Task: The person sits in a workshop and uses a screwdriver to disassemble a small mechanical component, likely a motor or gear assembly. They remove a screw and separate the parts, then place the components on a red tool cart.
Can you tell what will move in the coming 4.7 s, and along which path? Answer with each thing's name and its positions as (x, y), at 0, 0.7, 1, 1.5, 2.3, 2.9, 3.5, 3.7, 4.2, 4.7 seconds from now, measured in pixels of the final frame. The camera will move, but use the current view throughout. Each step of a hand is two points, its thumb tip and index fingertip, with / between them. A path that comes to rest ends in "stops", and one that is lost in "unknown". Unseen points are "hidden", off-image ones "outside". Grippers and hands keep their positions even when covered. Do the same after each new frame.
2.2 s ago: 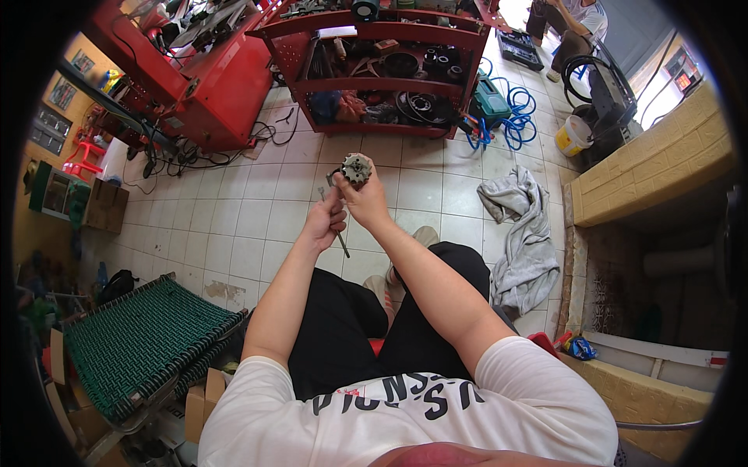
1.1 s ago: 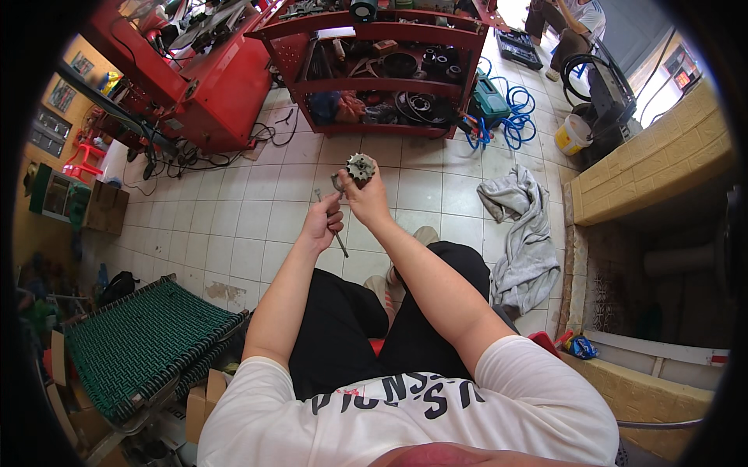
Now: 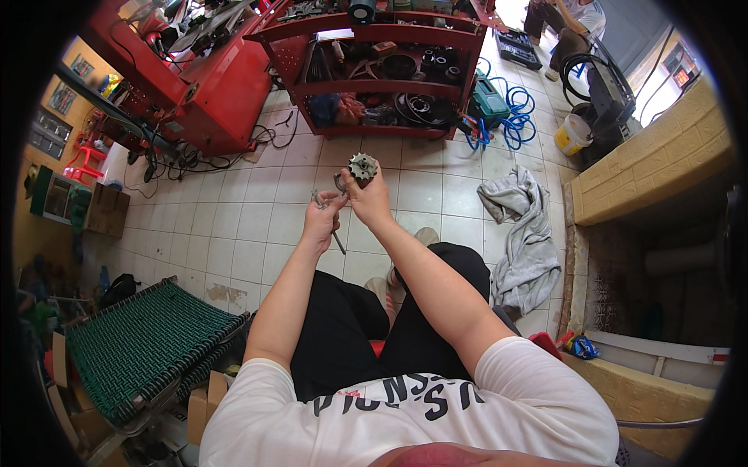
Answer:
slim metal hand tool: (330, 224) (329, 225) (326, 219) (326, 218) (322, 211) (328, 226) stops

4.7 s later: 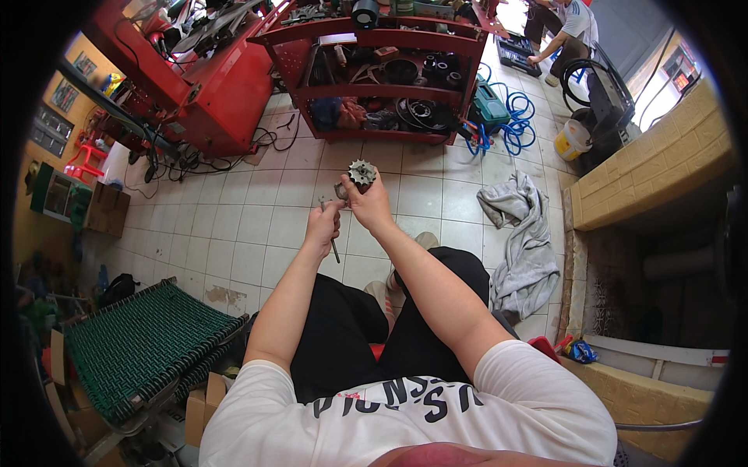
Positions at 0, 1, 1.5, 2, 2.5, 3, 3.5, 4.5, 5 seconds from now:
metal gear assembly: (360, 175) (361, 175) (360, 175) (361, 175) (361, 175) (358, 176) (359, 172) (522, 348) (501, 344)
slim metal hand tool: (330, 230) (329, 231) (329, 230) (328, 230) (330, 229) (330, 229) (326, 225) (269, 378) (268, 387)
left hand: (340, 203)/(340, 208) (343, 202)/(341, 207) (343, 201)/(339, 206) (342, 201)/(338, 205) (345, 202)/(340, 206) (342, 201)/(341, 207) (337, 198)/(329, 211) (279, 376)/(281, 390) (281, 386)/(290, 396)
right hand: (342, 178)/(355, 174) (343, 177)/(355, 174) (343, 176)/(356, 171) (343, 176)/(355, 173) (343, 177)/(357, 171) (342, 179)/(355, 172) (342, 180)/(358, 163) (507, 350)/(525, 334) (490, 349)/(502, 335)

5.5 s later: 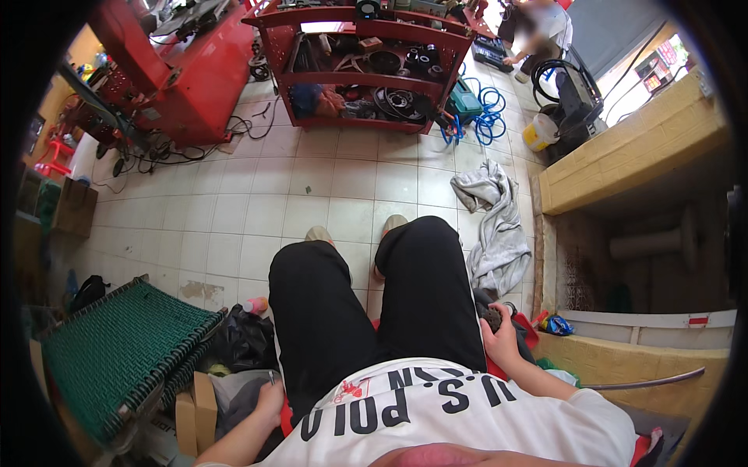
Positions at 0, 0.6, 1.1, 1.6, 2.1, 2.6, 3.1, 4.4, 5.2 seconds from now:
metal gear assembly: (492, 318) (492, 342) hidden hidden hidden hidden hidden (416, 176) (416, 141)
slim metal hand tool: (272, 378) (276, 405) hidden hidden hidden hidden hidden (191, 211) hidden
red plastic chair: (376, 325) (376, 343) (382, 365) (370, 307) (319, 240) (314, 231) (309, 224) (300, 180) (300, 180)
left hand: (285, 376)/(294, 383) (281, 397)/(282, 407) (293, 408)/(294, 423) (266, 375)/(270, 398) (228, 315)/(229, 337) (221, 292)/(224, 303) (221, 275)/(219, 289) (202, 216)/(196, 228) (220, 259)/(224, 266)
right hand: (485, 320)/(494, 305) (486, 346)/(494, 333) (475, 350)/(487, 338) (462, 301)/(476, 287) (431, 218)/(444, 210) (405, 197)/(423, 194) (407, 209)/(420, 202) (407, 177)/(418, 173) (406, 142)/(415, 141)

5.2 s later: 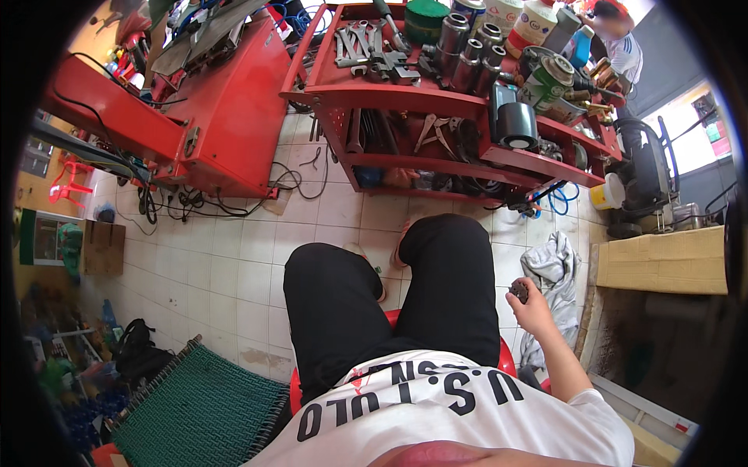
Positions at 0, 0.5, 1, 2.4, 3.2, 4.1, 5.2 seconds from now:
metal gear assembly: (519, 292) (525, 295) (525, 315) (409, 153) (458, 143) (439, 147) (435, 148)
left hand: (336, 434)/(334, 429) (336, 438)/(335, 432) (316, 448)/(319, 442) (373, 171)/(371, 174) (428, 136)/(428, 142) (392, 77)/(378, 66) (374, 58)/(380, 42)
right hand: (509, 296)/(517, 287) (513, 298)/(520, 288) (511, 317)/(518, 301) (397, 144)/(403, 147) (465, 134)/(458, 139) (444, 135)/(441, 139) (436, 133)/(433, 138)

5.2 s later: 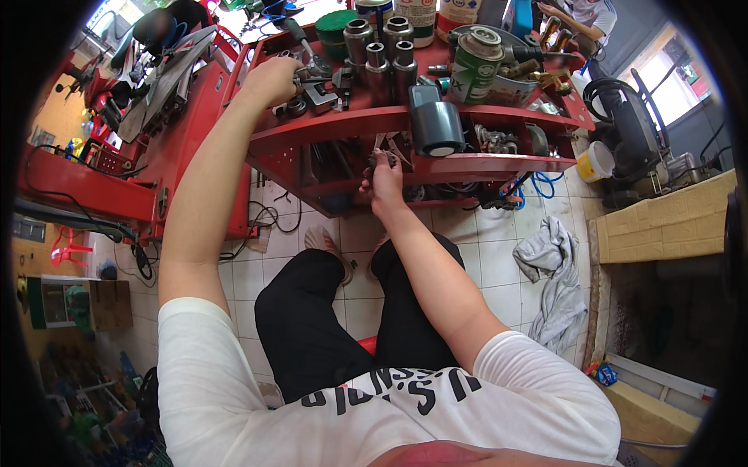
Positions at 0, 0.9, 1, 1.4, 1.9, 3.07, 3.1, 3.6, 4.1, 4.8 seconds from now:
metal gear assembly: (382, 165) (376, 164) (380, 164) (377, 164) (375, 165) (349, 183) (347, 187) (335, 270) (302, 260) (303, 266)
slim metal hand tool: hidden (242, 89) (243, 92) (321, 93) (325, 107) hidden hidden hidden hidden hidden
left hand: (296, 89)/(300, 70) (290, 75)/(306, 60) (294, 76)/(308, 59) (318, 102)/(321, 98) (319, 113)/(328, 97) (311, 208)/(305, 194) (317, 217)/(309, 200) (359, 281)/(354, 256) (285, 260)/(307, 249) (286, 263)/(312, 253)
right hand: (378, 150)/(378, 155) (375, 150)/(374, 156) (376, 150)/(376, 156) (373, 151)/(373, 156) (372, 151)/(371, 157) (345, 168)/(346, 173) (340, 175)/(342, 178) (323, 259)/(332, 265) (420, 312)/(418, 308) (494, 432)/(494, 433)

